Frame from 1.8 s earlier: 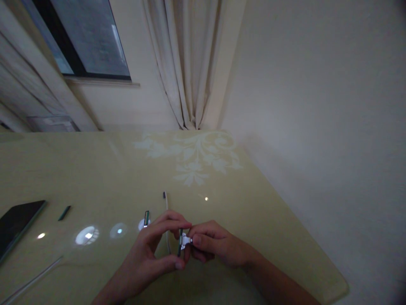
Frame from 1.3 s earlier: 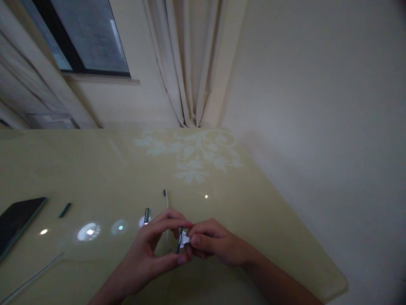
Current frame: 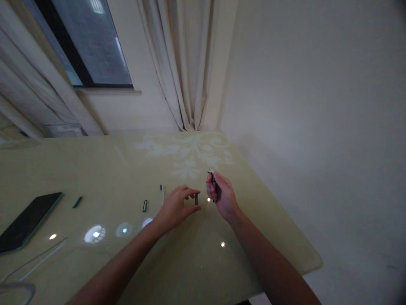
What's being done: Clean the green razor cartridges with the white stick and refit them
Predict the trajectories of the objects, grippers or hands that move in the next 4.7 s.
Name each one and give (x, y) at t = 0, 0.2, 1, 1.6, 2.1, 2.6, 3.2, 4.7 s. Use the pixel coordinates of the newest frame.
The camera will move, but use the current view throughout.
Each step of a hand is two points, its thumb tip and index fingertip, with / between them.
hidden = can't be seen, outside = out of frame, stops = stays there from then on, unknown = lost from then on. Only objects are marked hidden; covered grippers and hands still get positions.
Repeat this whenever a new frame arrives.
black and silver razor handle: (213, 182) (220, 180) (212, 185) (201, 198) (183, 213) (180, 222) stops
green razor cartridge: (197, 200) (204, 188) (201, 191) stops
green razor cartridge: (145, 206) (145, 206) (145, 206) (144, 206) (165, 210) stops
left hand: (198, 207)/(200, 193) (205, 195)/(205, 185) (184, 193)/(183, 184) (148, 210)/(150, 203) (167, 227)/(169, 206) (171, 230)/(173, 208) (168, 230)/(173, 210) (172, 232)/(175, 210)
right hand: (214, 172)/(208, 181) (219, 168)/(214, 176) (211, 173)/(206, 182) (197, 185)/(192, 197) (183, 210)/(177, 230) (180, 219)/(176, 239) (180, 217)/(177, 237) (176, 223)/(185, 241)

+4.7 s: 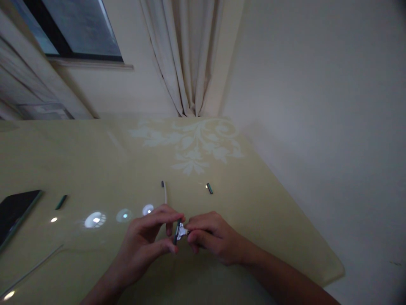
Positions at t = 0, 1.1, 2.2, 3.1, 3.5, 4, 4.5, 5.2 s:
black and silver razor handle: (189, 233) (193, 231) (194, 232) (194, 238) (202, 220) (231, 177) (227, 177) (230, 188)
green razor cartridge: (177, 232) (176, 230) (178, 233) (178, 241) (187, 221) (220, 172) stops
white toothbrush-like stick: (166, 199) (166, 199) (166, 199) (166, 199) (166, 199) (168, 209) (172, 204) (177, 202)
left hand: (181, 249)/(183, 219) (179, 246)/(182, 217) (180, 250)/(183, 219) (182, 257)/(184, 225) (170, 226)/(174, 203) (168, 212)/(162, 224) (173, 209)/(166, 220) (178, 212)/(168, 223)
right hand: (186, 237)/(196, 254) (182, 245)/(187, 251) (182, 245)/(183, 250) (184, 251)/(182, 252) (193, 226)/(189, 235) (223, 173)/(224, 178) stops

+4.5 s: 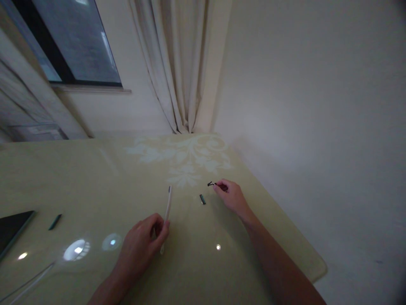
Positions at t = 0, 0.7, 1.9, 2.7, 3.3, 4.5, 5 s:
black and silver razor handle: (218, 187) (221, 198) (217, 201) stops
green razor cartridge: (202, 199) (202, 199) (202, 199) (202, 199) (201, 198) (188, 222) (188, 224)
white toothbrush-like stick: (167, 216) (172, 214) (173, 204) (213, 185) (219, 181) (197, 217) (198, 223)
left hand: (168, 221)/(161, 235) (173, 224)/(163, 237) (170, 216)/(167, 224) (193, 194)/(188, 177) (199, 202)/(199, 198) (185, 229)/(186, 214) (185, 227)/(185, 214)
right hand: (214, 186)/(214, 189) (215, 187)/(216, 188) (215, 182)/(223, 185) (211, 189)/(211, 198) (218, 179)/(210, 181) (188, 218)/(190, 222) (187, 218)/(191, 223)

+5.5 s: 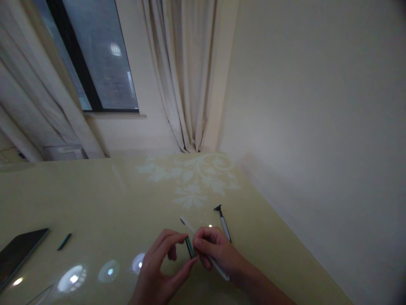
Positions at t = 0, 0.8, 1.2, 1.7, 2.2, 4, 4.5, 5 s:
green razor cartridge: (190, 247) (178, 235) (179, 237) (180, 239) (180, 240) hidden hidden (177, 235)
white toothbrush-like stick: (204, 247) (196, 241) (198, 238) (194, 241) (192, 246) hidden hidden (192, 242)
left hand: (189, 254)/(187, 238) (178, 241)/(176, 225) (181, 244)/(179, 229) stops
right hand: (193, 240)/(195, 247) (196, 241)/(194, 251) (199, 238)/(195, 250) (196, 241)/(194, 256) (195, 246)/(193, 259) unknown

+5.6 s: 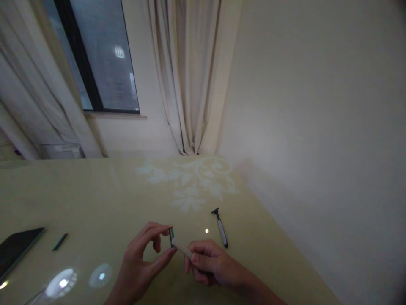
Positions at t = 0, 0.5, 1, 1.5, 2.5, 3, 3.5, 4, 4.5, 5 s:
green razor cartridge: (172, 237) (175, 243) (177, 243) (175, 241) (176, 244) (179, 246) (180, 246) (178, 242) (179, 247) (177, 243)
white toothbrush-like stick: (187, 252) (191, 247) (194, 245) (189, 254) (195, 245) (190, 250) (193, 244) (188, 257) (192, 245) (191, 253)
left hand: (172, 244)/(171, 228) (174, 249)/(174, 231) (176, 251)/(176, 232) (176, 252)/(176, 233) (177, 253)/(177, 234) (180, 255)/(180, 234) (178, 255)/(179, 234) stops
right hand: (192, 253)/(190, 268) (195, 245)/(192, 262) (195, 246)/(191, 264) (193, 253)/(189, 274) (196, 247)/(191, 266) (194, 248)/(189, 271) (196, 246)/(189, 267) (193, 254)/(187, 276) (195, 246)/(188, 269) (194, 250)/(188, 274)

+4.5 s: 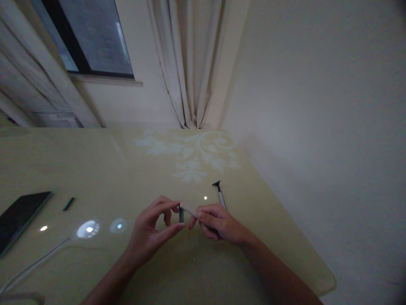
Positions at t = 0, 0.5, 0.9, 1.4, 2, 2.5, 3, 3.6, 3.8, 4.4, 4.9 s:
white toothbrush-like stick: (194, 213) (193, 219) (196, 216) (191, 218) (192, 218) (196, 219) (189, 226) (192, 221) (197, 218) (195, 217) (192, 218)
right hand: (197, 213)/(190, 231) (196, 217)/(190, 235) (197, 216)/(192, 234) (195, 216)/(195, 234) (195, 217)/(197, 235) (197, 217)/(199, 236) (196, 221)/(197, 242) (196, 217)/(198, 236) stops

